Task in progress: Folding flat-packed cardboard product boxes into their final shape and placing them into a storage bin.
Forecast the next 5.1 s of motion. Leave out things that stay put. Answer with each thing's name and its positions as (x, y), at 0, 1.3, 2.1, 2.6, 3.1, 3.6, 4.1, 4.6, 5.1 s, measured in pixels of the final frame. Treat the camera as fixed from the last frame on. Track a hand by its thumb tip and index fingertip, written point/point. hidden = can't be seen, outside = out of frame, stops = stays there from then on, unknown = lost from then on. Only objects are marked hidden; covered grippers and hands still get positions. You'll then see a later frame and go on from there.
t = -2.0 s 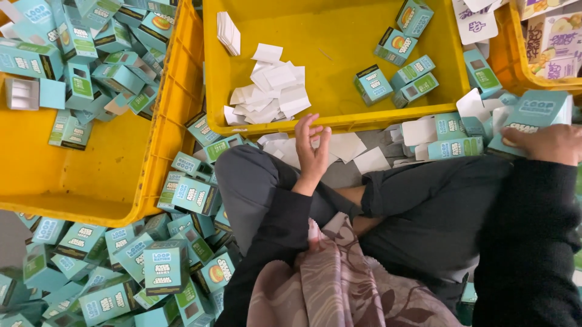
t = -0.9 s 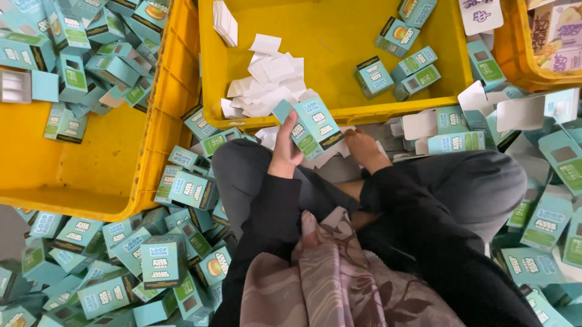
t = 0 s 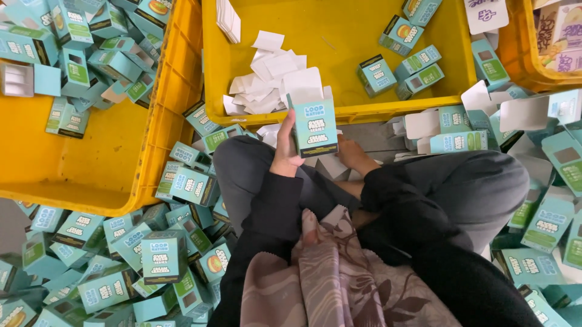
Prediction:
teal cardboard product box: (314, 123) (318, 120) (320, 127) (313, 129) (309, 132) (312, 136) (312, 130) (338, 126) (335, 140)
white cardboard insert: hidden (372, 125) (327, 135) (314, 136) (309, 140) (314, 143) (312, 140) hidden hidden
left hand: (287, 115)/(306, 103) (322, 147)/(317, 110) (331, 141)/(301, 99) (330, 143)/(292, 105) (336, 143)/(289, 110) (332, 143)/(295, 109) (330, 143)/(307, 113) (339, 143)/(311, 104) (335, 143)/(325, 121)
right hand: (335, 151)/(335, 141) (379, 136)/(374, 115) (343, 135)/(329, 123) (321, 128)/(318, 132) (308, 128)/(318, 139) (318, 134)/(311, 128) (324, 140)/(311, 133) (353, 129)/(357, 95) (347, 125)/(340, 126)

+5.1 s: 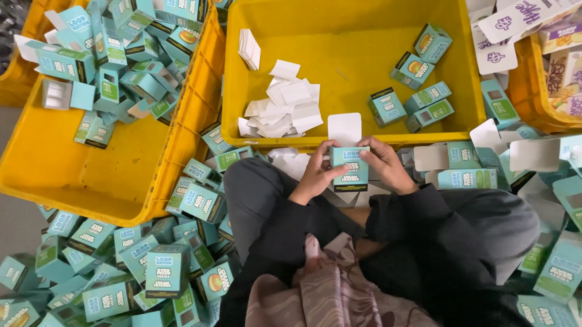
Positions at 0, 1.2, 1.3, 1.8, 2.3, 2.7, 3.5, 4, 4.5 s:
left hand: (349, 167)/(341, 146) (355, 177)/(331, 139) (357, 176)/(339, 134) (354, 175)/(325, 135) (352, 178)/(328, 129) (355, 178)/(326, 130) (356, 177)/(321, 127) (355, 177)/(344, 133) (356, 175)/(338, 132)
right hand: (362, 151)/(355, 152) (349, 162)/(357, 131) (348, 160)/(361, 128) (345, 162)/(363, 145) (350, 162)/(345, 143) (351, 155)/(346, 140) (349, 161)/(344, 141) (373, 159)/(350, 142) (366, 150)/(356, 139)

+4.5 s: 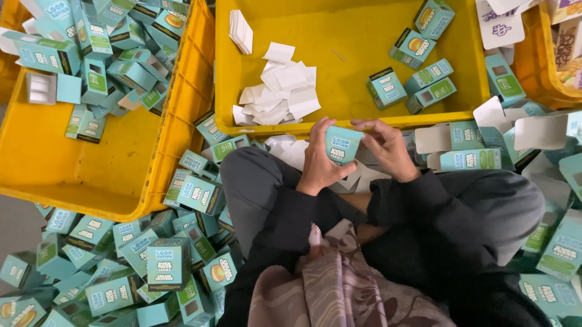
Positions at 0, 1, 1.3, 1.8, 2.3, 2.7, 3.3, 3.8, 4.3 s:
teal cardboard product box: (342, 145) (342, 146) (341, 145) (340, 144) (363, 98) (346, 26) stops
teal cardboard product box: (495, 128) (495, 128) (495, 128) (495, 128) (495, 128) (495, 128) (512, 108) (332, 135) (310, 139)
left hand: (354, 162)/(334, 119) (356, 161)/(334, 126) (353, 160)/(329, 123) (353, 158)/(329, 126) (358, 151)/(305, 114) (349, 148)/(304, 119) (350, 147)/(328, 120) (341, 145)/(323, 120) (331, 138)/(302, 121)
right hand: (364, 136)/(354, 126) (348, 141)/(348, 131) (345, 141)/(348, 127) (342, 149)/(347, 132) (376, 86)/(381, 78) (436, 84)/(439, 73) (513, 102)/(519, 109) (331, 159)/(322, 148) (365, 147)/(348, 153)

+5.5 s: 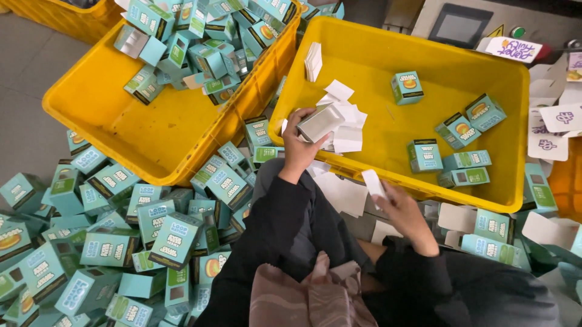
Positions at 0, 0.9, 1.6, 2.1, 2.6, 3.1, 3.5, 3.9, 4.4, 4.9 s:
teal cardboard product box: (319, 124) (342, 132) (352, 138) (353, 139) (362, 136) (402, 186) (404, 209) (404, 209) (402, 199) (421, 189)
white cardboard insert: (374, 185) hidden hidden (344, 145) (362, 131) hidden hidden hidden hidden hidden
left hand: (330, 135)/(315, 110) (341, 142)/(339, 120) (352, 147)/(350, 124) (356, 151)/(345, 124) (372, 162)/(355, 132) (400, 197)/(377, 149) (401, 211)/(396, 189) (404, 210)/(395, 190) (413, 225)/(375, 158) (414, 217)/(394, 147)
right hand: (372, 195)/(384, 183) (340, 141)/(345, 141) (350, 145)/(350, 137) (358, 144)/(351, 142) (400, 161)/(401, 140) (407, 197)/(415, 162) (409, 206)/(407, 204) (410, 204)/(414, 201) (403, 196)/(407, 188) (421, 179)/(421, 166)

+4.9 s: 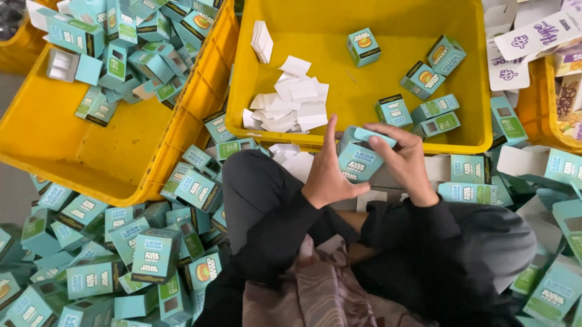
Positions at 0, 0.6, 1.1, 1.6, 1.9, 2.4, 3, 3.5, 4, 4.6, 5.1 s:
teal cardboard product box: (362, 153) (364, 130) (362, 133) (364, 137) (367, 137) (363, 139) (407, 68) (382, 68) stops
teal cardboard product box: (460, 169) (460, 169) (460, 169) (460, 169) (460, 169) (460, 169) (460, 169) (460, 169) (468, 166) (467, 167) (433, 162)
left hand: (369, 181)/(335, 116) (373, 155)/(338, 91) (371, 158)/(339, 94) (372, 159)/(344, 95) (374, 162)/(346, 98) (373, 164)/(345, 99) (331, 111)/(300, 89) (329, 111)/(316, 93) (333, 114)/(326, 100) (342, 122)/(335, 109) (380, 177)/(371, 137)
right hand: (370, 142)/(367, 129) (371, 127)/(363, 107) (359, 135)/(358, 111) (362, 138)/(359, 116) (365, 138)/(361, 112) (361, 138)/(353, 115) (445, 96)/(447, 99) (424, 168)/(429, 164) (418, 162)/(428, 167) (431, 157)/(432, 166) (431, 143)/(438, 153)

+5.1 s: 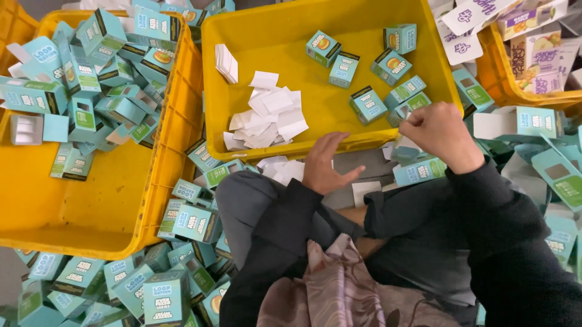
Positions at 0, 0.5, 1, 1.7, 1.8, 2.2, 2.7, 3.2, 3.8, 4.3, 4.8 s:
teal cardboard product box: (411, 144) (284, 111) (270, 111) (266, 110) (268, 111) (271, 111) (271, 112) (277, 111) (295, 126) stops
white cardboard insert: hidden hidden (296, 165) (296, 165) (294, 165) (300, 165) (307, 175) (305, 185) (346, 118) (320, 130) hidden
left hand: (365, 168)/(348, 133) (301, 129)/(278, 108) (279, 132)/(255, 111) (277, 131)/(252, 113) (279, 131)/(254, 114) (291, 134)/(268, 115) (290, 132)/(268, 112) (299, 130)/(277, 109) (317, 139)/(297, 116) (318, 142)/(303, 119) (317, 139)/(301, 123)
right hand: (405, 126)/(414, 134) (331, 134)/(328, 134) (300, 177)/(304, 152) (308, 166)/(313, 151) (296, 164)/(297, 150) (291, 160)/(291, 157) (312, 168)/(307, 157) (304, 191)/(298, 180) (352, 133)/(347, 110) (323, 137)/(313, 120) (321, 138)/(304, 134)

